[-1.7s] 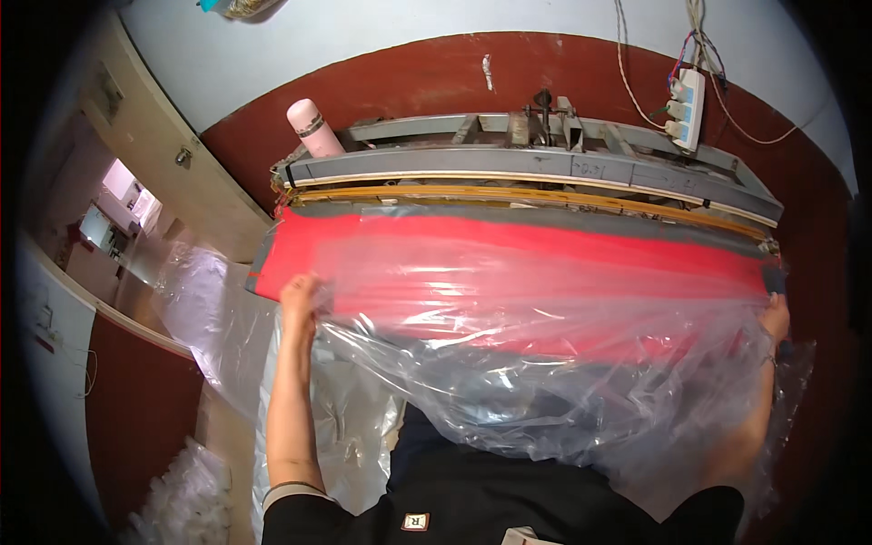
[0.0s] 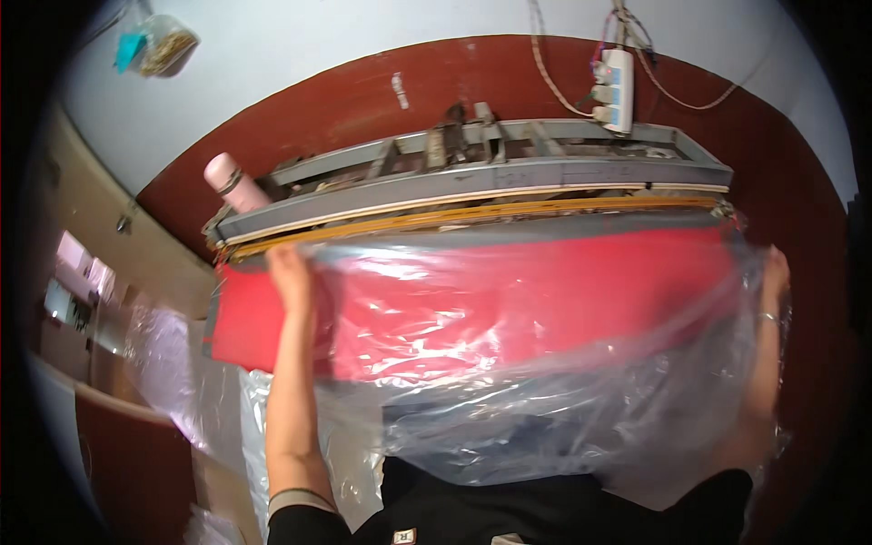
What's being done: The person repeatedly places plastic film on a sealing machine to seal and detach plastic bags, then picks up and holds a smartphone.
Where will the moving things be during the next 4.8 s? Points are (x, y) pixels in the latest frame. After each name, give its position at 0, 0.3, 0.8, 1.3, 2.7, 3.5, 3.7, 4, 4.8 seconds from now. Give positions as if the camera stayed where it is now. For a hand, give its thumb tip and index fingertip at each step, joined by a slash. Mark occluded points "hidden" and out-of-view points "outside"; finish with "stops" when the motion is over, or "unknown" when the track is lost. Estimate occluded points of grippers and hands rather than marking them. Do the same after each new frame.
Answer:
clear plastic bag: (531, 354) (499, 349) (498, 356) (508, 353) (478, 329) (455, 350) (496, 330) (705, 395) (685, 438)
left hand: (295, 248)/(298, 253) (259, 255)/(262, 260) (255, 250)/(255, 256) (264, 247)/(263, 250) (240, 297)/(244, 296) (237, 303)/(242, 302) (233, 304)/(237, 303) (233, 306)/(237, 303) (226, 311)/(229, 309)
right hand: (769, 253)/(764, 257) (708, 205)/(705, 212) (711, 204)/(714, 206) (724, 216)/(724, 214) (645, 381)/(647, 380) (732, 412)/(732, 414) (751, 405)/(750, 407) (803, 449)/(801, 452) (812, 418)/(825, 401)

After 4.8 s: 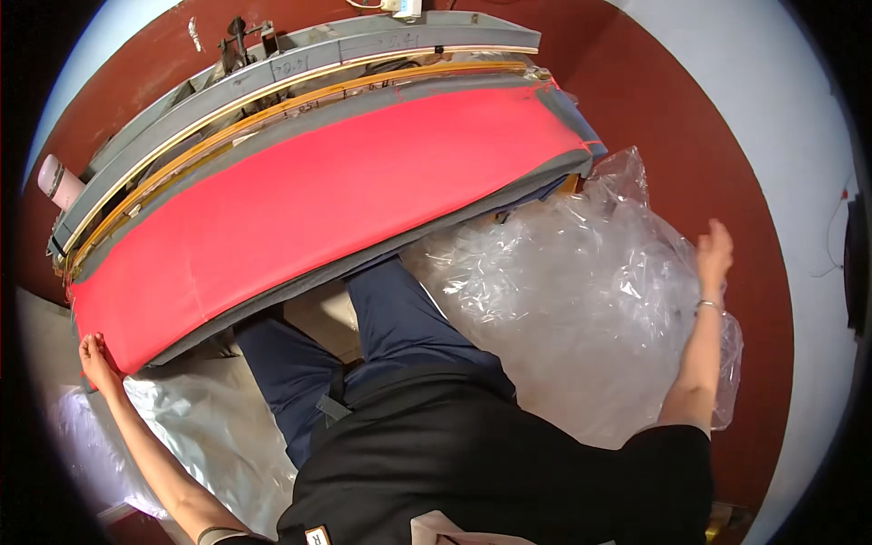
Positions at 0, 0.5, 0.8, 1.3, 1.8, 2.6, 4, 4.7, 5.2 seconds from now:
roll of plastic film: (204, 443) (204, 443) (196, 530) (186, 524) (194, 534) (170, 482) (171, 461) (142, 462) (145, 517)
left hand: (89, 337)/(91, 335) (139, 447)/(141, 446) (147, 409)/(132, 406) (158, 408)/(150, 407) (185, 429)/(150, 426) (183, 437)/(147, 431) (182, 466)/(166, 461) (156, 418)/(141, 409) (151, 420)/(138, 416)
right hand: (708, 249)/(717, 231) (632, 313)/(640, 312) (649, 221)/(656, 219) (405, 131)/(420, 130) (178, 390)/(174, 375) (150, 398)/(157, 392) (163, 397)/(154, 401) (150, 404)/(148, 401) (144, 398)/(144, 398)

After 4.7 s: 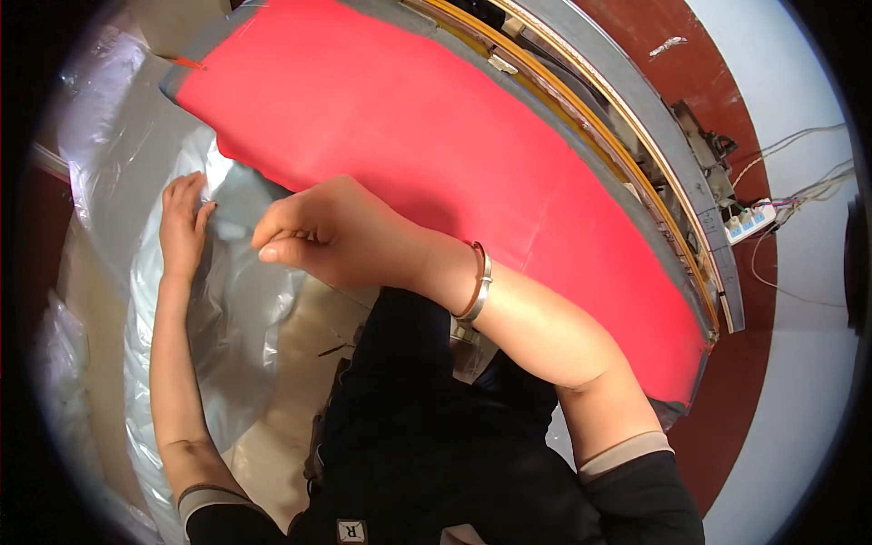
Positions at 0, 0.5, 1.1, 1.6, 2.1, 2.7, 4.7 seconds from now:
roll of plastic film: (184, 341) (125, 413) (130, 413) (170, 375) stops
left hand: (204, 204)/(199, 176) (197, 202)/(188, 180) (161, 235)/(153, 216) (197, 194)/(193, 159) (384, 104)/(398, 75) (389, 104)/(396, 79) (407, 100)/(403, 81)
right hand: (277, 258)/(274, 247) (279, 243)/(272, 236) (279, 245)/(270, 238) (348, 302)/(285, 285) unknown

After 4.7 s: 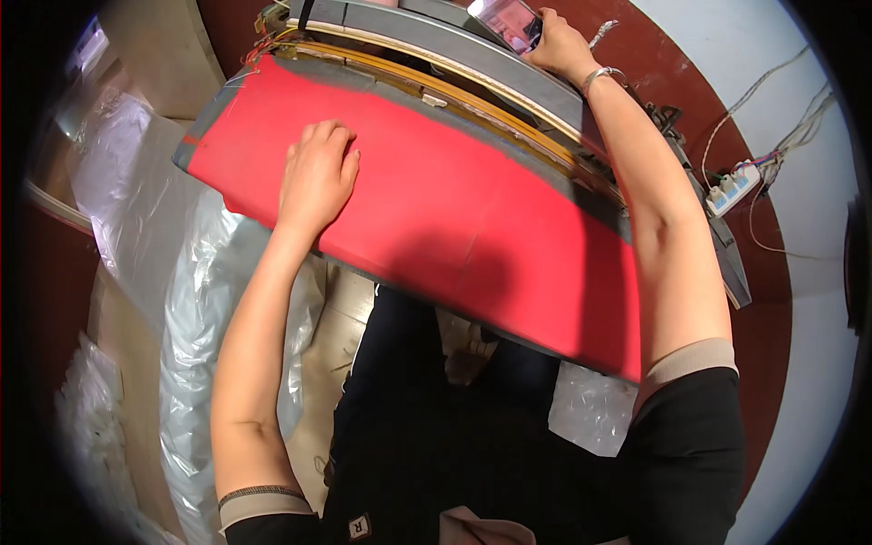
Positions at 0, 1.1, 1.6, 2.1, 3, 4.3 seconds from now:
smartphone: (507, 20) (527, 2) (549, 3) (549, 3) (507, 14) hidden
right hand: (523, 55)/(545, 13) (525, 43)/(559, 17) (531, 36)/(573, 22) (531, 36)/(575, 18) (517, 51)/(535, 14) unknown

